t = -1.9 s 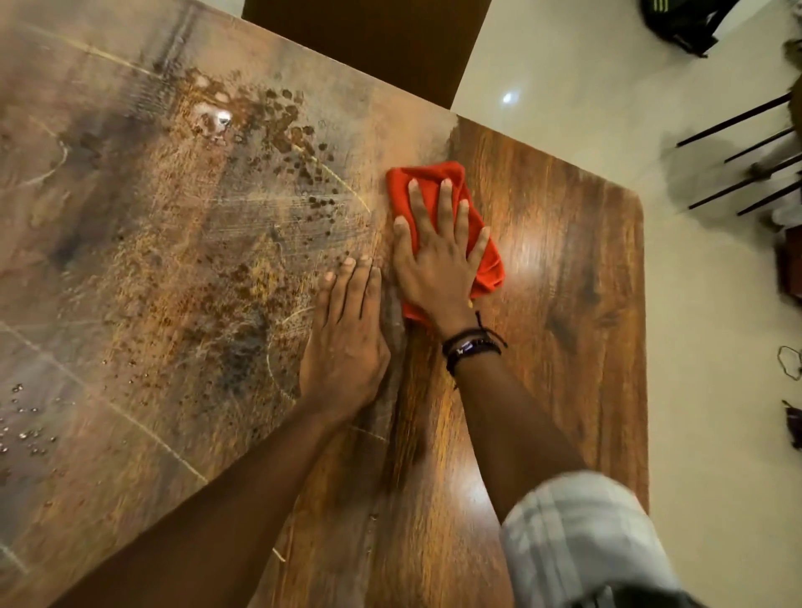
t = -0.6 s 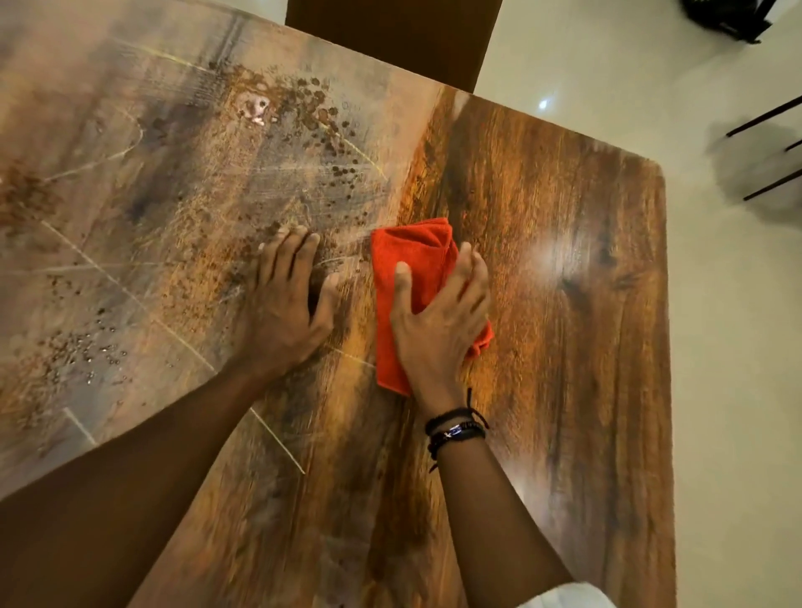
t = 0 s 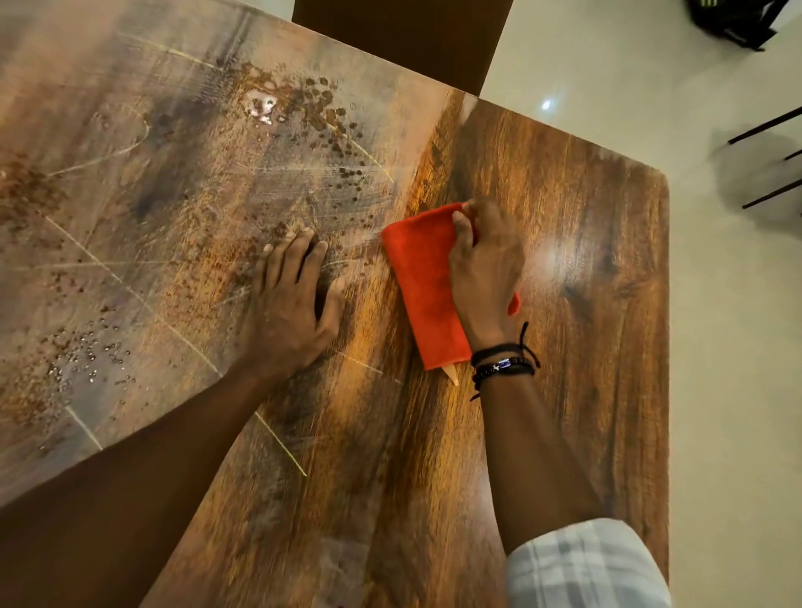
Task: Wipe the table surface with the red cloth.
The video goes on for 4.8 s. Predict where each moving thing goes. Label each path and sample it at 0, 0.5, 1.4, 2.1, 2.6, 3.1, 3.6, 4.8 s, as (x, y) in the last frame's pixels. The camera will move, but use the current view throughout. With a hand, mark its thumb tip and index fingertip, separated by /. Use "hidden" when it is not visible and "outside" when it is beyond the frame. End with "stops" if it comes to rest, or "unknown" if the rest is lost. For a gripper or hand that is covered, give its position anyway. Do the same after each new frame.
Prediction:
red cloth: (446, 283) (453, 279) (461, 144) (457, 152) (410, 317) (408, 336) (388, 397) outside
left hand: (336, 283)/(318, 247) (335, 284)/(318, 249) (337, 283)/(320, 245) (331, 281)/(319, 244) (329, 279)/(319, 244) (333, 279)/(321, 241) (310, 384)/(307, 340) (287, 491)/(289, 426)
right hand: (465, 211)/(463, 213) (404, 292)/(416, 241) (426, 128)/(451, 99) (424, 126)/(449, 101) (368, 309)/(396, 265) (368, 313)/(398, 276) (345, 385)/(374, 340) (258, 595)/(298, 532)

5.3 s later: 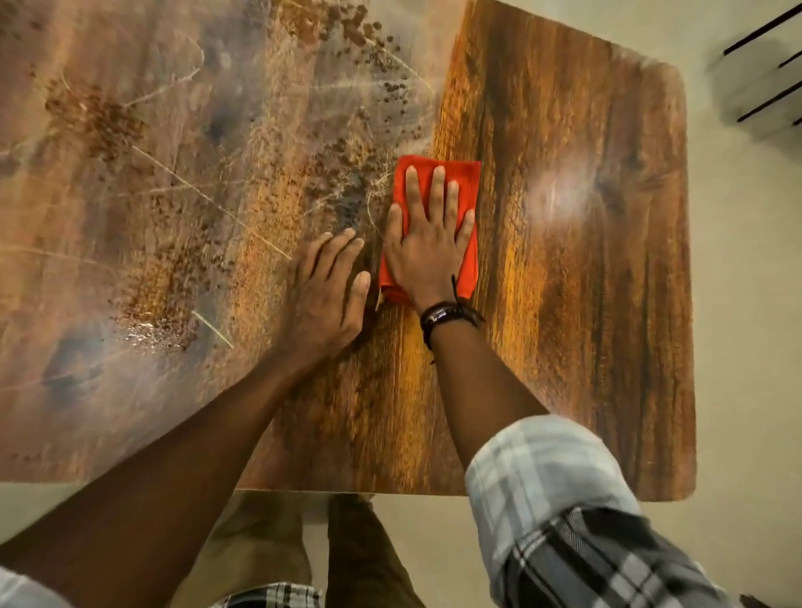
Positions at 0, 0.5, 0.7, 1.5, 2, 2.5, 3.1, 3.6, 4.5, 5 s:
red cloth: (431, 231) (395, 380) (402, 369) (440, 137) (418, 202) (456, 50) (439, 59) (417, 125) (506, 48) (414, 23)
left hand: (360, 273)/(354, 242) (360, 274)/(351, 240) (362, 249)/(354, 221) (359, 120)/(355, 102) (363, 124)/(357, 94) (366, 124)/(359, 91) (363, 120)/(357, 88) (364, 113)/(352, 88) (365, 114)/(352, 83) (357, 116)/(340, 82)
right hand: (398, 212)/(418, 176) (350, 372)/(375, 327) (358, 357)/(381, 309) (407, 111)/(432, 79) (382, 180)/(405, 140) (425, 18)/outside (405, 36)/(425, 1) (381, 101)/(399, 60) (482, 19)/outside outside

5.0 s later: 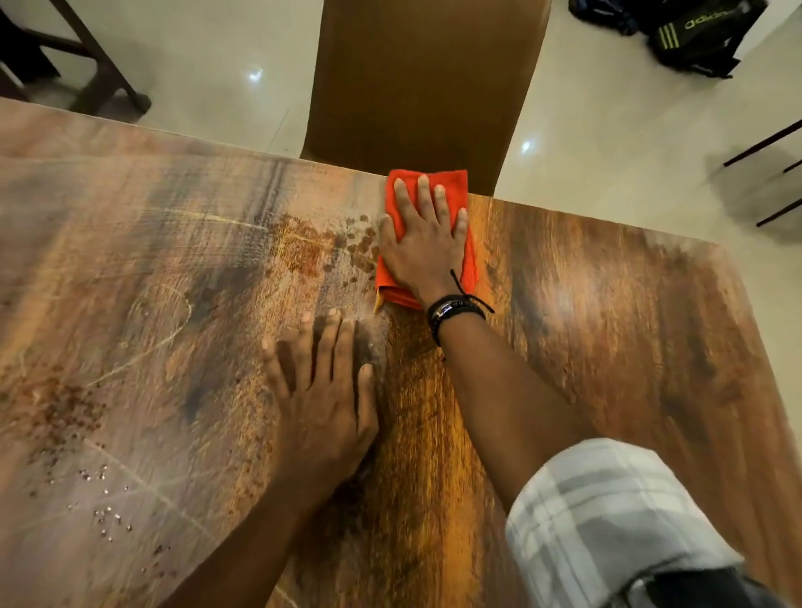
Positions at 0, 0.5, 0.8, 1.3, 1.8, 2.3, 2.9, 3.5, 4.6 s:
red cloth: (426, 238) (411, 377) (414, 349) (407, 229) (394, 571) (408, 397) outside (377, 543) outside
left hand: (364, 369)/(345, 323) (347, 365)/(329, 325) (349, 363)/(334, 323) (349, 363)/(341, 327) (329, 360)/(341, 339) (341, 360)/(346, 337) outside outside outside
right hand: (389, 215)/(404, 177) (364, 366)/(377, 314) (370, 329)/(386, 281) (370, 212)/(387, 177) (338, 552)/(359, 480) (371, 370)/(392, 323) outside/(366, 557) (320, 532)/(347, 456) outside

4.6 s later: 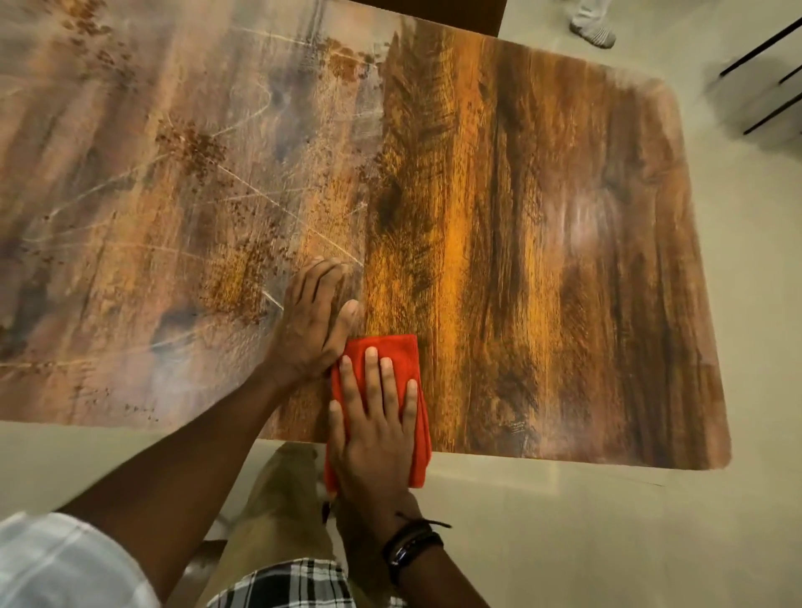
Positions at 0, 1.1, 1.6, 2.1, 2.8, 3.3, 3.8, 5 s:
red cloth: (378, 412) (352, 372) (380, 187) (376, 178) (388, 98) (423, 43) (376, 48) (355, 123)
left hand: (351, 300)/(345, 270) (320, 163)/(313, 143) (326, 161)/(321, 138) (322, 151)/(319, 138) (328, 140)/(315, 108) (328, 135)/(315, 107) (327, 136)/(316, 105) (306, 118)/(308, 104)
right hand: (339, 403)/(354, 359) (315, 359)/(336, 317) (348, 168)/(367, 141) (341, 166)/(361, 133) (356, 77)/(375, 48) (397, 18)/outside (345, 31)/(360, 2) (321, 108)/(330, 77)

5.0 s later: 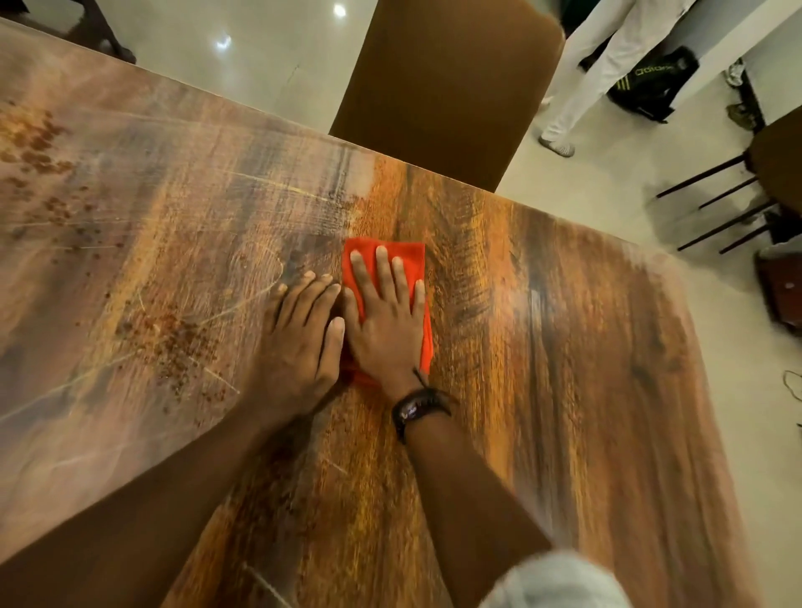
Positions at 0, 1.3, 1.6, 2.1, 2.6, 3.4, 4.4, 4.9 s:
red cloth: (386, 311) outside (349, 468) (316, 525) outside (306, 456) (337, 305) (285, 430)
left hand: (335, 320)/(333, 288) (245, 527)/(235, 454) (243, 519)/(236, 449) (218, 515)/(226, 450) (217, 526)/(226, 464) (181, 510)/(195, 452) (230, 310)/(235, 278) (226, 309)/(231, 276)
right hand: (349, 294)/(360, 253) outside/(317, 551) (313, 440)/(333, 387) (269, 510)/(296, 448) outside (258, 438)/(297, 386) (303, 280)/(329, 246) (243, 411)/(273, 358)

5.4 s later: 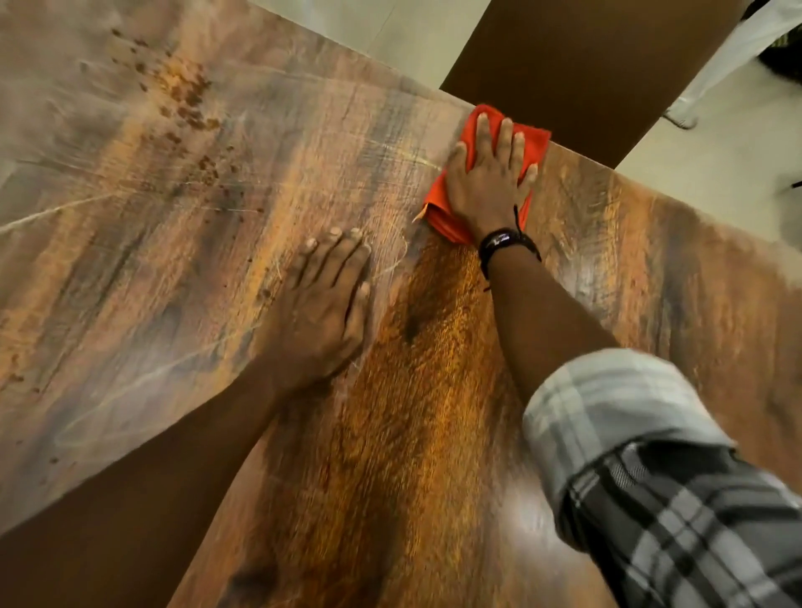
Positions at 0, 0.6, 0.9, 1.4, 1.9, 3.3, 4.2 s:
red cloth: (489, 177) (491, 153) (447, 181) (449, 150) (425, 283) (426, 136) (407, 287)
left hand: (362, 287)/(361, 244) (362, 287)/(356, 239) (361, 289)/(357, 242) (359, 285)/(354, 241) (356, 290)/(351, 244) (341, 266)/(341, 233) (333, 262)/(344, 239)
right hand: (463, 145)/(488, 118) (465, 119)/(491, 95) (418, 151)/(442, 116) (422, 119)/(441, 88) (391, 260)/(412, 216) (397, 106)/(416, 76) (371, 253)/(399, 217)

